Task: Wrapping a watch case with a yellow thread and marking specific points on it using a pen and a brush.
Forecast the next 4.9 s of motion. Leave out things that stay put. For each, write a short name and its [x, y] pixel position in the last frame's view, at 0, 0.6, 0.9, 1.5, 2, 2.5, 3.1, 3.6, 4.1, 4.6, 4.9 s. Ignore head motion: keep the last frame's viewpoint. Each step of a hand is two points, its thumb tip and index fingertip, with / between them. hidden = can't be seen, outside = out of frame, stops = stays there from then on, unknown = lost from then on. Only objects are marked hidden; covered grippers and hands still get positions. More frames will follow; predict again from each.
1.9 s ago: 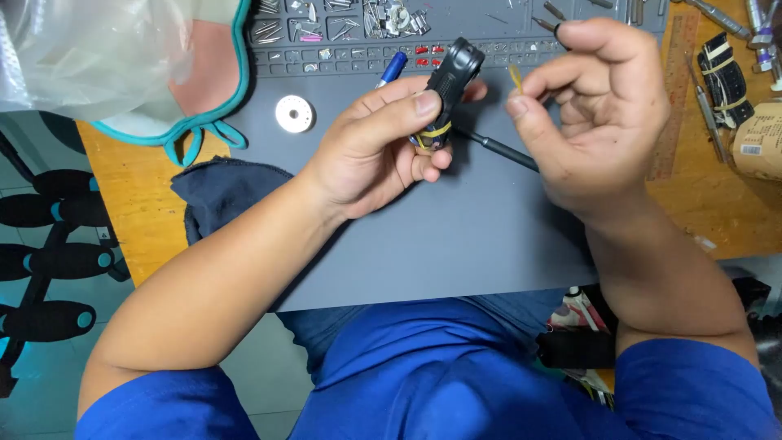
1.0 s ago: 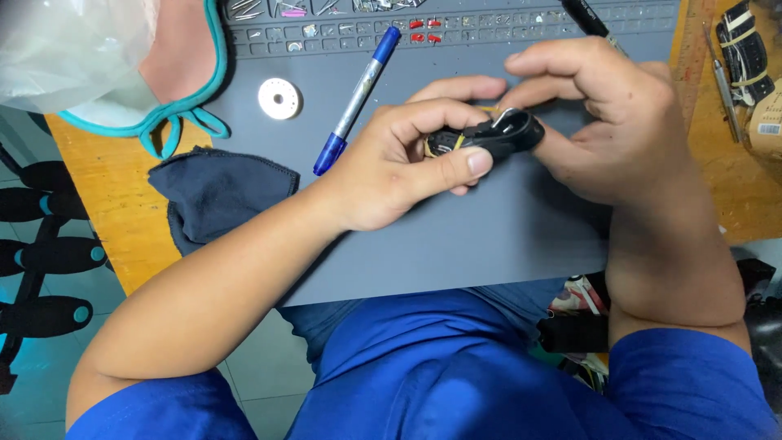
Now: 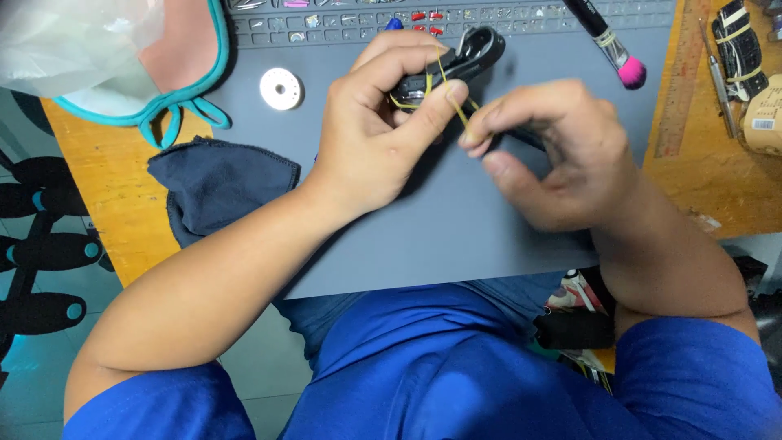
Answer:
black wristwatch: [450, 71] [466, 94] [466, 95] [458, 111] [459, 116] [473, 102] [449, 75] [476, 96] [469, 74] [478, 99] [471, 101]
yellow rubber band: [456, 105] [462, 109] [509, 85] [487, 96] [483, 101] [469, 119] [481, 138] [506, 114] [495, 93] [507, 115] [489, 109]
left hand: [456, 90]/[452, 64] [467, 108]/[464, 79] [469, 104]/[471, 79] [475, 118]/[472, 73] [481, 123]/[464, 97] [473, 133]/[452, 72] [469, 92]/[434, 73] [486, 133]/[477, 80] [456, 103]/[457, 94] [476, 126]/[466, 111] [475, 135]/[462, 102]
right hand: [489, 154]/[499, 119] [471, 180]/[453, 141] [510, 179]/[503, 81] [491, 181]/[481, 96] [489, 193]/[476, 95] [492, 226]/[477, 142] [502, 188]/[511, 192] [532, 138]/[528, 154] [529, 126]/[531, 145] [543, 143]/[525, 150] [508, 121]/[492, 134]

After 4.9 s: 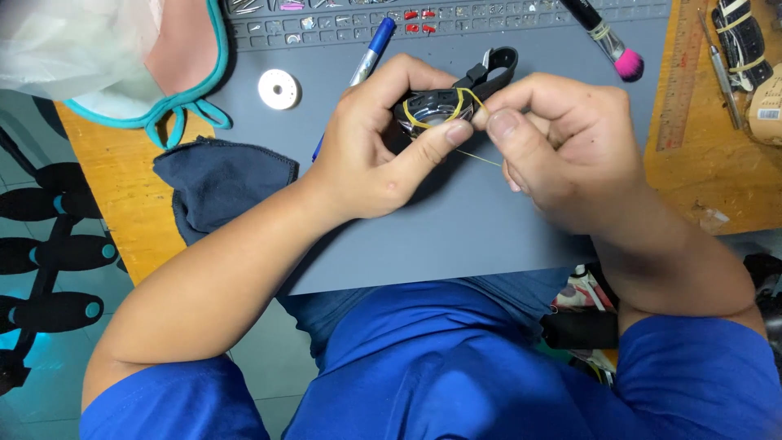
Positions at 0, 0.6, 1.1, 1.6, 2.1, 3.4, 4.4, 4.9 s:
black wristwatch: [457, 95] [430, 52] [417, 49] [405, 42] [429, 60] [426, 73] [437, 71] [452, 84]
yellow rubber band: [478, 104] [462, 106] [432, 114] [434, 106] [445, 91] [436, 103] [459, 121] [514, 120]
left hand: [462, 129]/[449, 96] [414, 71]/[410, 76] [387, 54]/[381, 84] [369, 41]/[368, 76] [412, 68]/[408, 82] [396, 67]/[397, 102] [417, 81]/[425, 83] [438, 101]/[446, 90]
right hand: [496, 114]/[483, 128] [507, 184]/[512, 208] [454, 187]/[468, 205] [468, 166]/[482, 190] [468, 118]/[457, 121] [452, 149]/[468, 168] [481, 191]/[492, 207] [591, 182]/[568, 205]

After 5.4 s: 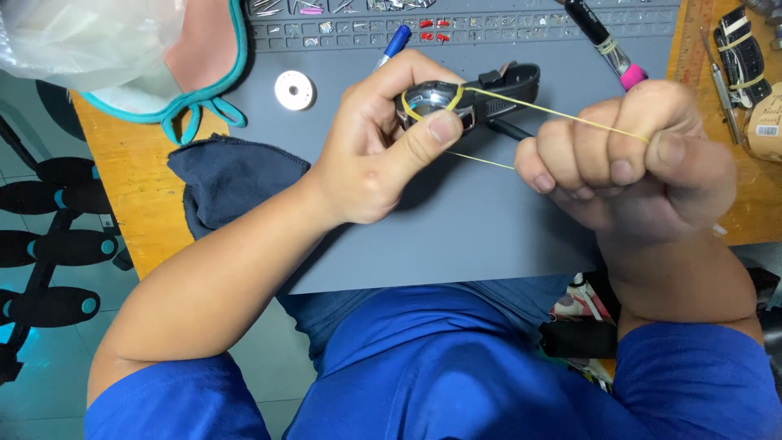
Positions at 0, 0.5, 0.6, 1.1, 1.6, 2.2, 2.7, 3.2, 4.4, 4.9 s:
black wristwatch: [468, 100] [433, 54] [440, 70] [466, 109] [456, 79] [476, 126] [477, 120] [478, 127] [481, 118] [476, 161]
yellow rubber band: [555, 114] [455, 97] [456, 101] [468, 118] [469, 127] [466, 124] [470, 120] [475, 124] [472, 117] [478, 141]
left hand: [454, 118]/[457, 103] [401, 60]/[404, 79] [407, 71]/[407, 95] [421, 101]/[444, 123] [442, 100]/[450, 85] [434, 129]/[464, 129] [440, 87]/[465, 130] [450, 90]/[430, 175] [440, 89]/[448, 126] [442, 121]/[457, 146]
right hand: [652, 150]/[630, 183] [471, 169]/[488, 190] [459, 166]/[473, 189] [470, 146]/[479, 176] [471, 200]/[491, 220] [483, 132]/[511, 156] [486, 130]/[506, 150] [485, 130]/[488, 141] [460, 139]/[501, 149] [496, 104]/[515, 134]

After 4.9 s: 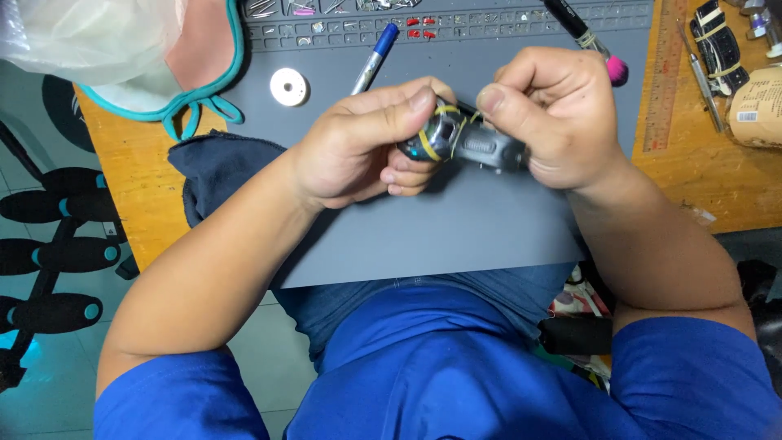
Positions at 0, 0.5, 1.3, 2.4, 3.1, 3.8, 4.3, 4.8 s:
black wristwatch: [461, 139] [463, 175] [440, 73] [418, 54] [462, 130] [455, 110] [431, 67] [443, 67]
yellow rubber band: [466, 127] [496, 136] [483, 66] [420, 83] [452, 132] [481, 114] [436, 81] [440, 81]
left hand: [427, 102]/[443, 127] [447, 152]/[440, 161] [429, 68]/[424, 87] [364, 43]/[392, 77] [417, 104]/[454, 96] [456, 121]/[454, 103] [393, 59]/[414, 70] [390, 58]/[433, 54]
right hand: [481, 90]/[500, 119] [540, 84]/[552, 128] [563, 138]/[493, 68] [463, 133]/[436, 106] [459, 153]/[485, 162] [509, 118]/[487, 113] [450, 147]/[436, 108] [459, 112]/[446, 106]

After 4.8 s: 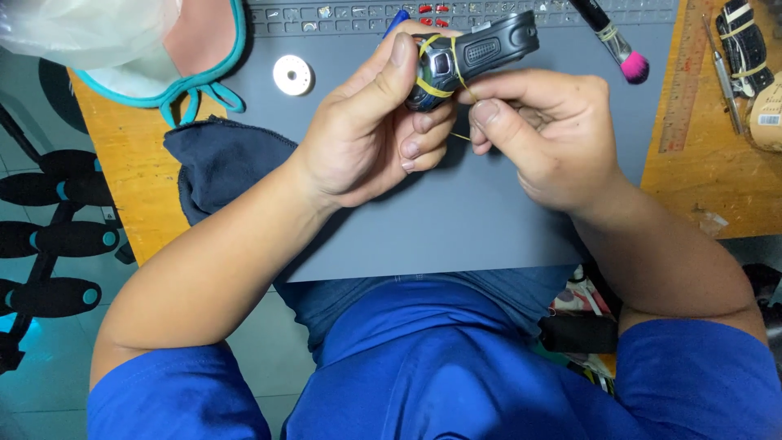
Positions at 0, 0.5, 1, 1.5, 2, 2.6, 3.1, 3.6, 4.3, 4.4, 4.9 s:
black wristwatch: [466, 59] [478, 128] [474, 123] [471, 121] [455, 56] [466, 75] [469, 78] [464, 71] [450, 48] [446, 40] [456, 47]
yellow rubber band: [459, 73] [472, 128] [503, 93] [509, 123] [468, 70] [472, 84] [474, 86] [469, 120] [456, 118] [455, 107] [456, 98]
left hand: [409, 47]/[455, 44] [435, 100]/[479, 119] [466, 124]/[475, 119] [472, 140]/[474, 108] [424, 54]/[444, 51] [426, 61]/[462, 68] [467, 113]/[463, 95] [446, 84]/[460, 83] [436, 79]/[435, 52] [430, 74]/[430, 46] [438, 78]/[441, 49]
right hand: [477, 107]/[464, 100] [493, 121]/[519, 81] [599, 124]/outside [530, 176]/[560, 53] [474, 167]/[497, 132] [483, 177]/[505, 144] [477, 149]/[494, 123] [473, 226]/[478, 206] [456, 228]/[471, 216] [469, 201]/[487, 150] [461, 215]/[453, 145]

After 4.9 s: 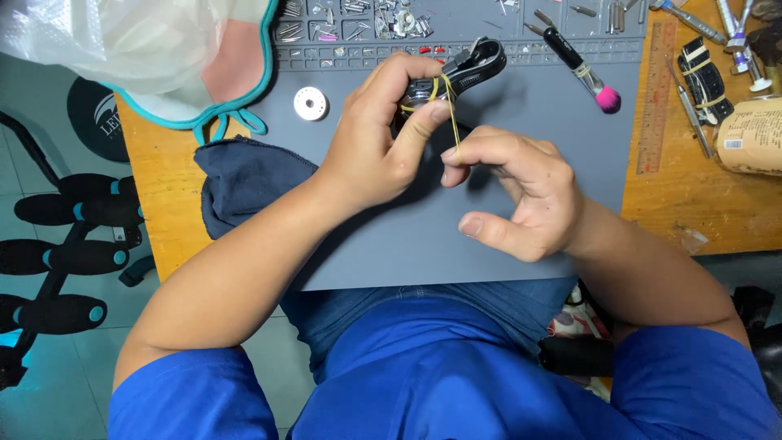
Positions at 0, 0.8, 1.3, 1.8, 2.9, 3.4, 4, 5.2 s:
black wristwatch: [453, 77] [423, 49] [473, 140] [474, 137] [470, 168] [474, 149] [459, 116] [448, 76]
yellow rubber band: [453, 117] [449, 97] [461, 143] [478, 155] [469, 146] [467, 154] [486, 128] [465, 103]
left hand: [438, 102]/[441, 79] [398, 64]/[420, 53] [444, 149]/[467, 143] [449, 149]/[462, 144] [455, 175]/[465, 169] [455, 159]/[460, 156] [459, 134]/[452, 117] [442, 100]/[432, 76]
right hand: [459, 217]/[452, 156] [485, 142]/[500, 92] [588, 90]/[536, 36] [708, 130]/outside [655, 184]/[550, 22] [676, 135]/[557, 8] [615, 203]/[544, 55] [479, 186]/[509, 122]

